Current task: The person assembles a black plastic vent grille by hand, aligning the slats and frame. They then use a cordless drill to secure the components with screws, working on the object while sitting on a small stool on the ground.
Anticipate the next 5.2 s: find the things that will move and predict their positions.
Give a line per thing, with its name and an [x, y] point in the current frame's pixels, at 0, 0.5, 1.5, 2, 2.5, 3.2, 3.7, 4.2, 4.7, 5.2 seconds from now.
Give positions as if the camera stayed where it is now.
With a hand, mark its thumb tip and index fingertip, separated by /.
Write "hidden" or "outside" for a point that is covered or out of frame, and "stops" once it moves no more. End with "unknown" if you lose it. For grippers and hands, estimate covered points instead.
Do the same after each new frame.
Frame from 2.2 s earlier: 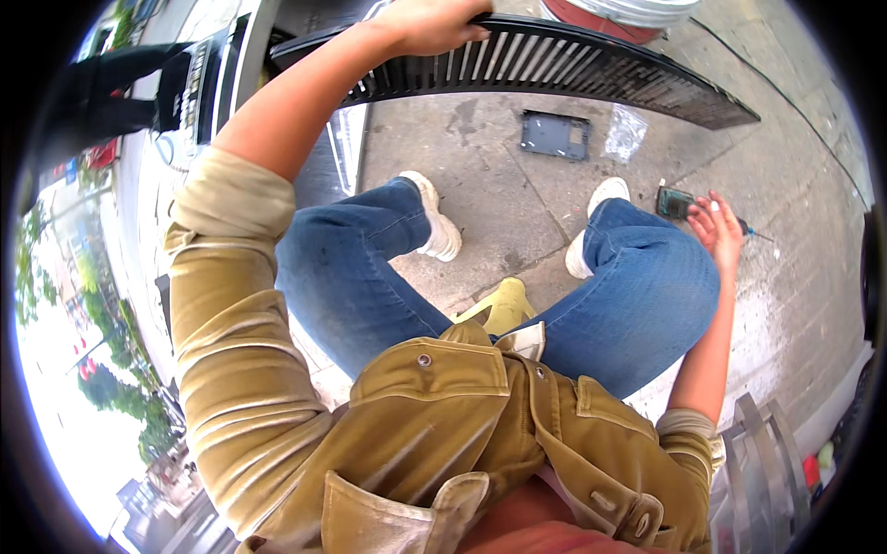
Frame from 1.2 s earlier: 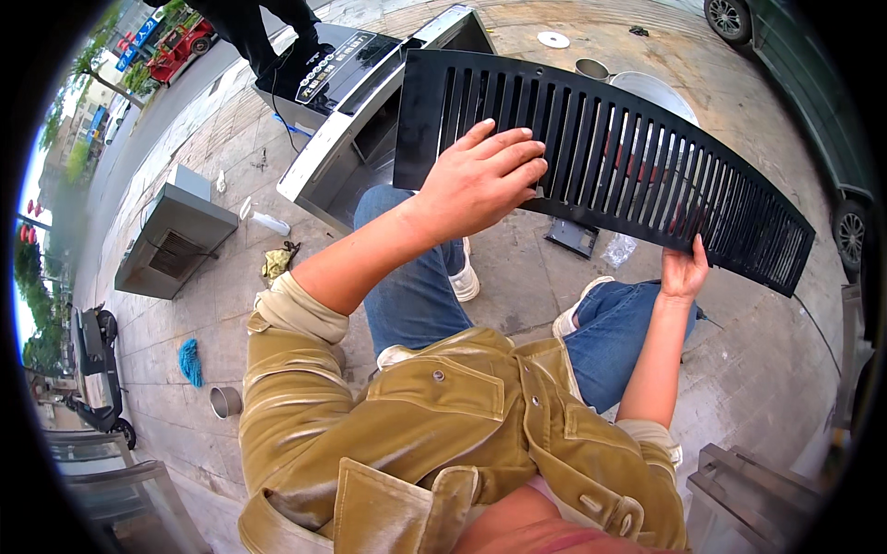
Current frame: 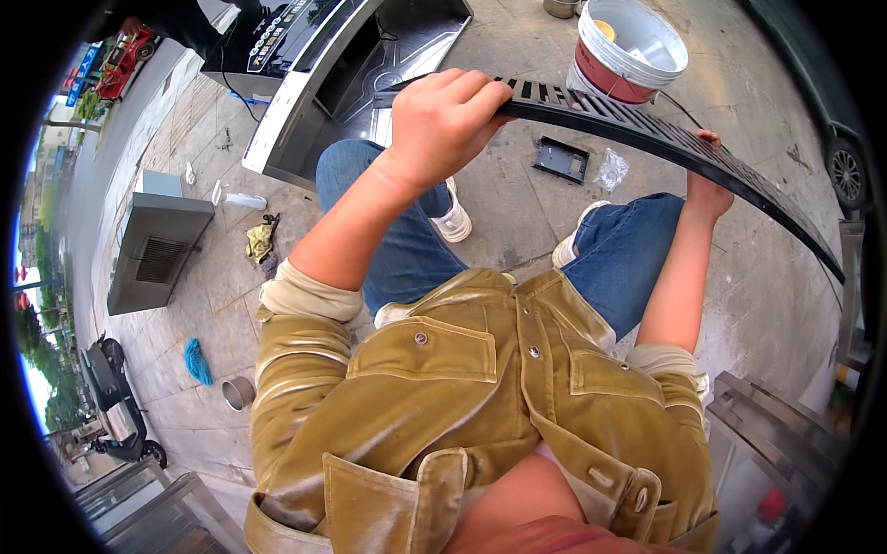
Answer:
black slatted vent grille: [631, 122] [637, 142] [776, 213] [771, 213] [746, 119] [561, 33] [500, 37] [489, 51] [443, 42] [481, 42]
left hand: [496, 117]/[497, 98] [487, 152]/[497, 137] [442, 148]/[453, 124] [446, 155]/[458, 123] [638, 117]/[638, 84] [508, 59]/[515, 54] [464, 65]/[472, 57] [448, 62]/[459, 53] [459, 64]/[468, 55] [469, 65]/[478, 58]
right hand: [730, 162]/[715, 141] [728, 128]/[731, 130] [708, 126]/[706, 108] [706, 129]/[702, 115] [686, 133]/[673, 111] [642, 53]/[633, 47] [583, 54]/[578, 45] [578, 67]/[574, 62] [601, 68]/[597, 55] [606, 42]/[599, 38]

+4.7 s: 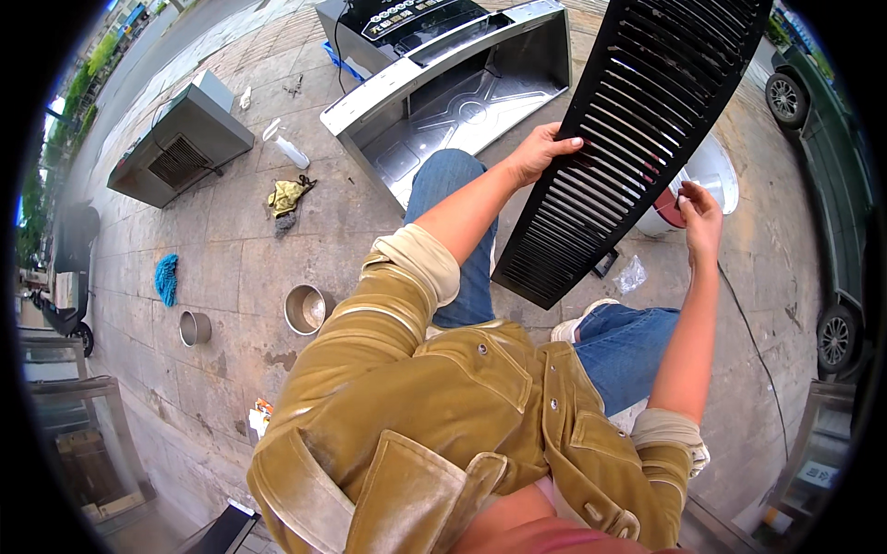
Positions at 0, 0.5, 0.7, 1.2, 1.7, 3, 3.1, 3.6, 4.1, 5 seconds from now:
black slatted vent grille: [626, 141] [628, 146] [629, 142] [615, 112] [673, 142] [646, 111] [649, 105] [680, 66] stops
left hand: [582, 142]/[589, 137] [589, 147]/[597, 144] [589, 148]/[597, 145] [586, 143]/[594, 140] [582, 142]/[588, 140] [585, 96]/[584, 98] [584, 91]/[580, 89] [558, 91]/[552, 85] [562, 109]/[556, 98] [627, 195]/[634, 178]
right hand: [681, 197]/[682, 185] [698, 180]/[693, 174] [692, 182]/[686, 180] [628, 278]/[630, 278] [669, 223]/[666, 218] [678, 235]/[677, 233] [677, 238]/[676, 237] [675, 245]/[666, 258] [664, 246]/[668, 244] [675, 231]/[681, 224]

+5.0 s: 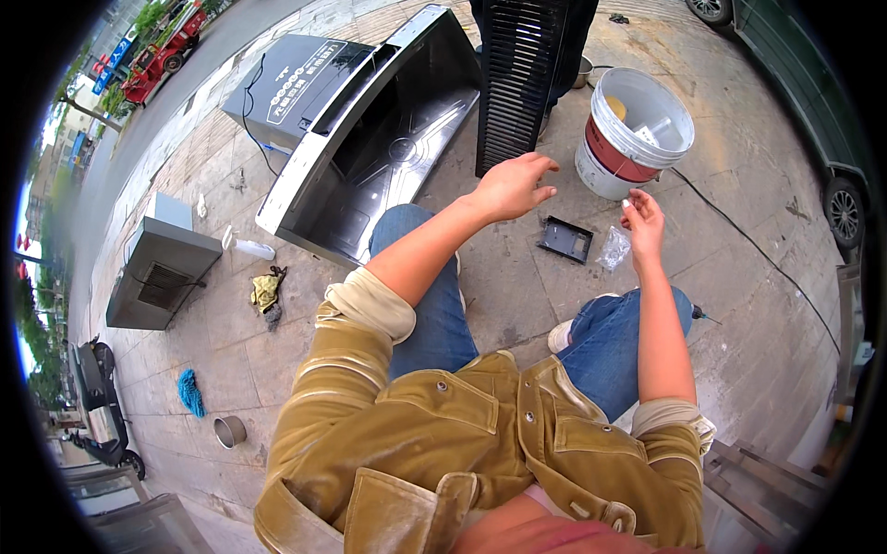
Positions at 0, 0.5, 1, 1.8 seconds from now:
left hand: [553, 193]/[556, 170] [544, 250]/[551, 237] [543, 275]/[554, 265] [682, 153]/[669, 150]
right hand: [625, 203]/[631, 192] [616, 219]/[617, 209] [614, 276]/[619, 270] [830, 376]/[829, 374]

